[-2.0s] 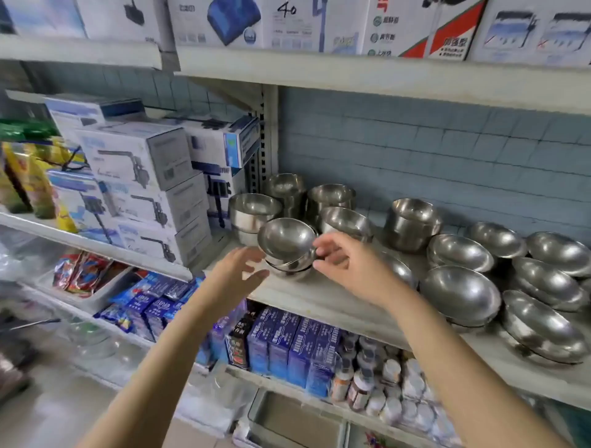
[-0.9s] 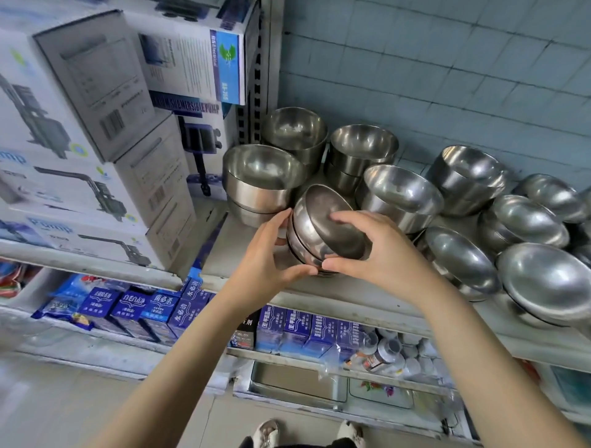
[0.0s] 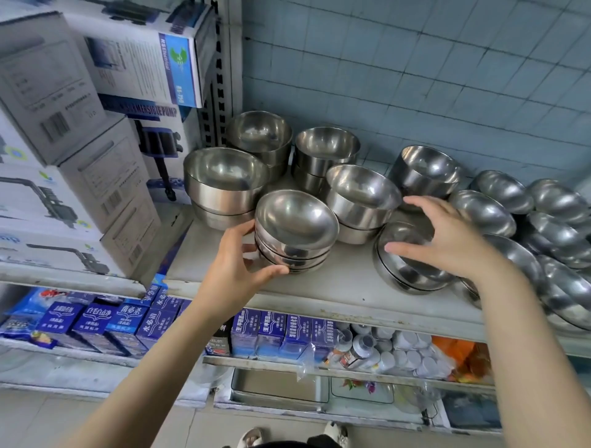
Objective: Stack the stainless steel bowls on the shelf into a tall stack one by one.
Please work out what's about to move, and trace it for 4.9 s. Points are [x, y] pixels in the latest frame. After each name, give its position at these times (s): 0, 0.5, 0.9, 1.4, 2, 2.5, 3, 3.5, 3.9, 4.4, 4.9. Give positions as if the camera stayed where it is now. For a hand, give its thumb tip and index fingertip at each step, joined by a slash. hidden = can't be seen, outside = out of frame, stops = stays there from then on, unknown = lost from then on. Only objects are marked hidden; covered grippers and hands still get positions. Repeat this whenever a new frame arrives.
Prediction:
stack of shallow steel bowls: [293, 259] [294, 260] [293, 263] [293, 266] [297, 264] [295, 263] [289, 264] [290, 262] [292, 264] [295, 263] [384, 287]
shallow steel bowl: [296, 224] [296, 224] [296, 224] [296, 224] [296, 224] [296, 224] [296, 224] [295, 250] [296, 249] [297, 250] [386, 277]
shallow steel bowl: [411, 256] [426, 222] [292, 209] [294, 216] [294, 225] [294, 225] [294, 225] [294, 241] [297, 237] [299, 240] [392, 267]
shallow steel bowl: [404, 281] [404, 281] [404, 281] [404, 281] [417, 267] [399, 221] [267, 207] [291, 206] [294, 204] [301, 205] [407, 234]
left hand: [288, 270]/[257, 220] [291, 271]/[258, 219] [289, 271]/[257, 225] [290, 270]/[258, 226] [290, 269]/[259, 225] [283, 269]/[259, 225] [283, 267]/[263, 221] [285, 262]/[260, 212] [280, 243]/[259, 212] [284, 266]/[260, 211] [374, 292]/[353, 238]
right hand: [383, 248]/[401, 203] [402, 248]/[424, 179] [275, 243]/[286, 159] [283, 249]/[296, 155] [395, 284]/[409, 215] [373, 245]/[397, 151] [279, 248]/[297, 151] [302, 259]/[337, 204] [308, 256]/[338, 213] [312, 258]/[341, 214] [407, 288]/[430, 239]

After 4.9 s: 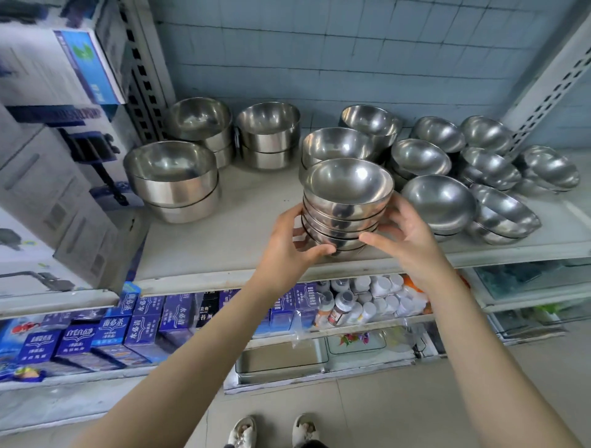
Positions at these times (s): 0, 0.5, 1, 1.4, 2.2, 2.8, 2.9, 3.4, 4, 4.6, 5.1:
stack of shallow steel bowls: [342, 241] [360, 240] stops
shallow steel bowl: [343, 232] [360, 228] [362, 229] stops
shallow steel bowl: [344, 222] [364, 217] [365, 219] [369, 214] stops
shallow steel bowl: [348, 188] [369, 183] stops
pair of deep steel bowls: [174, 180] [174, 180] [174, 180] [174, 180] [177, 191] [159, 195] [160, 195] [154, 198] [160, 209] [170, 229] [170, 233]
deep steel bowl: [198, 123] [198, 123] [198, 123] [198, 123] [198, 123] [198, 123] [197, 122] [190, 126] [178, 140] [150, 178] [145, 184]
deep steel bowl: [218, 155] [218, 155] [218, 155] [218, 155] [218, 155] [218, 155] [218, 155] [218, 155] [218, 155] [218, 155] [198, 144]
left hand: [334, 247]/[307, 203] [352, 241]/[325, 200] [352, 239]/[325, 200] [243, 242]/[217, 220] [186, 230]/[140, 189] [182, 233]/[112, 186] [182, 234]/[112, 190] [176, 235]/[100, 192] [177, 241]/[113, 193] [163, 219]/[90, 184] [171, 223]/[103, 192]
right hand: [359, 237]/[375, 190] [387, 233]/[403, 188] [381, 233]/[389, 196] [377, 231]/[403, 220] [184, 214]/[212, 158] [204, 139]/[226, 123] [196, 140]/[225, 119] [183, 146]/[224, 113] [189, 165]/[217, 114] [186, 155]/[207, 134] [194, 161]/[217, 136]

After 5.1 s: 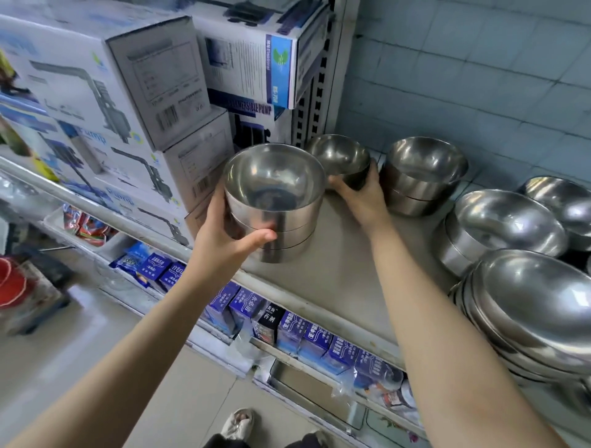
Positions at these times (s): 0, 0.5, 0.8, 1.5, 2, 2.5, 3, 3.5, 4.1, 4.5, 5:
pair of deep steel bowls: [274, 238] [268, 241] [269, 240] [291, 233] [315, 207] [316, 208] [318, 209] [326, 206] [332, 187] [330, 184] [327, 174]
deep steel bowl: [275, 187] [273, 187] [279, 188] [300, 208] [322, 183] [323, 185] [326, 185] [335, 180] [340, 160] [339, 156] [340, 153]
deep steel bowl: [338, 160] [356, 176] [338, 130] [311, 159] [335, 137] [335, 137] [332, 160] [343, 155] [346, 134] [346, 130] [346, 128]
deep steel bowl: [425, 166] [425, 166] [425, 166] [425, 166] [416, 163] [443, 90] [333, 107] [361, 109] [359, 90] [357, 87] [356, 86]
deep steel bowl: [413, 202] [413, 202] [413, 202] [413, 202] [413, 202] [413, 202] [413, 202] [413, 202] [403, 192] [374, 227] [358, 248]
deep steel bowl: [507, 226] [507, 226] [507, 226] [507, 226] [507, 226] [507, 226] [507, 226] [507, 226] [507, 226] [507, 226] [490, 222]
left hand: [279, 233]/[241, 180] [275, 234]/[239, 177] [274, 227]/[247, 170] [293, 222]/[274, 159] [316, 198]/[292, 141] [315, 199]/[292, 141] [320, 203]/[297, 144] [328, 196]/[307, 139] [338, 175]/[310, 125] [338, 171]/[313, 124] [337, 261]/[324, 195]
right hand: [327, 176]/[359, 157] [344, 188]/[377, 176] [351, 167]/[375, 136] [309, 186]/[365, 146] [398, 188]/[408, 180] [443, 100]/[449, 86] [348, 128]/[341, 118] [421, 100]/[412, 97] [384, 216]/[400, 208] [363, 258]/[355, 239] [455, 224]/[476, 190]

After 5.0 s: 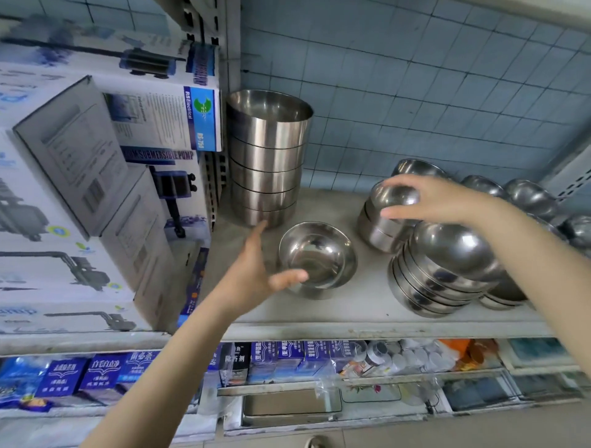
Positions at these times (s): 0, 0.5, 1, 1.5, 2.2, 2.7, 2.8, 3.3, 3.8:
deep steel bowl: [317, 258] [306, 253] [289, 249] [283, 285] [281, 278] [263, 285] [262, 284] [261, 285] [267, 294]
deep steel bowl: [393, 203] [395, 201] [383, 179] [273, 244] [279, 239] [258, 244] [258, 244] [253, 267] [266, 279]
deep steel bowl: [379, 236] [379, 236] [379, 236] [379, 236] [375, 231] [346, 232] [346, 231] [273, 220] [273, 231]
left hand: [308, 276]/[264, 220] [303, 293]/[288, 232] [292, 294]/[262, 228] [277, 300]/[247, 240] [279, 295]/[245, 236] [259, 302]/[224, 241] [263, 303]/[223, 240] [270, 302]/[228, 242] [283, 298]/[231, 247]
right hand: [380, 213]/[379, 183] [386, 222]/[392, 172] [373, 197]/[377, 148] [271, 272]/[275, 201] [343, 197]/[350, 223] [327, 259]/[320, 196] [323, 255]/[321, 197] [240, 234]/[249, 163] [270, 229]/[299, 166]

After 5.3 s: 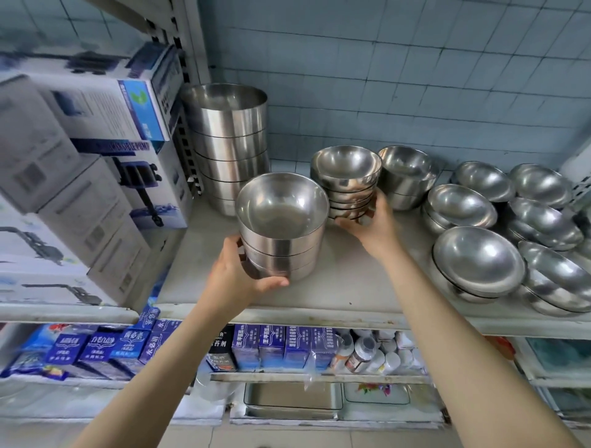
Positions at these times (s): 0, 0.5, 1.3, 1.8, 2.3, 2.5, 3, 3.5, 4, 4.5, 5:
deep steel bowl: [282, 212] [288, 212] [289, 212] [282, 238] [297, 243] [303, 244] [304, 243] [297, 243] [290, 244] stops
deep steel bowl: [406, 168] [406, 168] [421, 140] [276, 188] [284, 191] [288, 193] [284, 192] [286, 192] [291, 217] [295, 218] [295, 219]
deep steel bowl: [404, 197] [404, 197] [404, 197] [404, 197] [405, 189] [406, 186] [410, 173] [420, 134] [288, 169] [297, 166] [296, 167]
left hand: [290, 281]/[246, 239] [299, 284]/[249, 236] [308, 281]/[246, 244] [300, 278]/[247, 245] [305, 239]/[240, 185] [308, 233]/[262, 185] [313, 239]/[266, 183] [303, 243]/[264, 171] [279, 240]/[255, 182] [275, 224]/[263, 183] [288, 261]/[250, 196]
right hand: [337, 223]/[361, 192] [354, 199]/[379, 175] [428, 169]/[426, 161] [301, 220]/[295, 216] [366, 165]/[354, 146] [404, 187]/[405, 180] [419, 181]/[416, 176] [440, 162]/[435, 163] [325, 190]/[312, 187] [309, 218]/[327, 159] [313, 236]/[325, 176]

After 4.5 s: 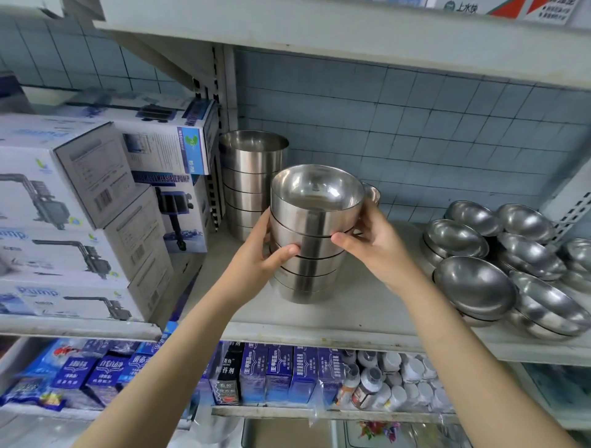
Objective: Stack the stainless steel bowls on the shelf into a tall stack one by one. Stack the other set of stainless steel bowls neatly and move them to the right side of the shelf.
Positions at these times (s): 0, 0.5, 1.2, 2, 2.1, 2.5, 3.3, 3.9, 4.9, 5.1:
deep steel bowl: [304, 292] [304, 291] [264, 292] [256, 287] stops
deep steel bowl: [306, 280] [306, 280] [264, 279] [253, 270] stops
deep steel bowl: [308, 264] [308, 264] [265, 260] [249, 251] stops
deep steel bowl: [311, 244] [311, 245] [265, 239] [244, 230] stops
deep steel bowl: [317, 199] [314, 199] [265, 195] [247, 192] stops
pair of shallow steel bowls: [474, 290] [474, 290] [474, 290] [474, 290] [474, 290] [470, 288] [427, 280] [418, 299] [419, 296] [398, 290]
shallow steel bowl: [549, 301] [549, 301] [549, 301] [549, 301] [549, 301] [549, 301] [525, 298] [428, 267] [410, 265] [392, 259]
shallow steel bowl: [537, 327] [537, 327] [537, 327] [537, 327] [537, 327] [537, 327] [537, 327] [537, 327] [536, 300] [502, 258]
left hand: [297, 247]/[285, 212] [306, 281]/[271, 223] [253, 290]/[240, 239] [449, 328]/[415, 271] [482, 329]/[425, 264] [484, 325]/[427, 264] [446, 316]/[401, 260] [439, 319]/[407, 272] [436, 316]/[400, 265] [415, 307]/[376, 257]
right hand: [329, 241]/[341, 194] [330, 258]/[338, 208] [279, 262]/[292, 225] [487, 305]/[507, 271] [497, 310]/[520, 264] [498, 310]/[496, 276] [524, 309]/[563, 277] [439, 304]/[444, 239] [522, 317]/[557, 284] [494, 284]/[518, 241]

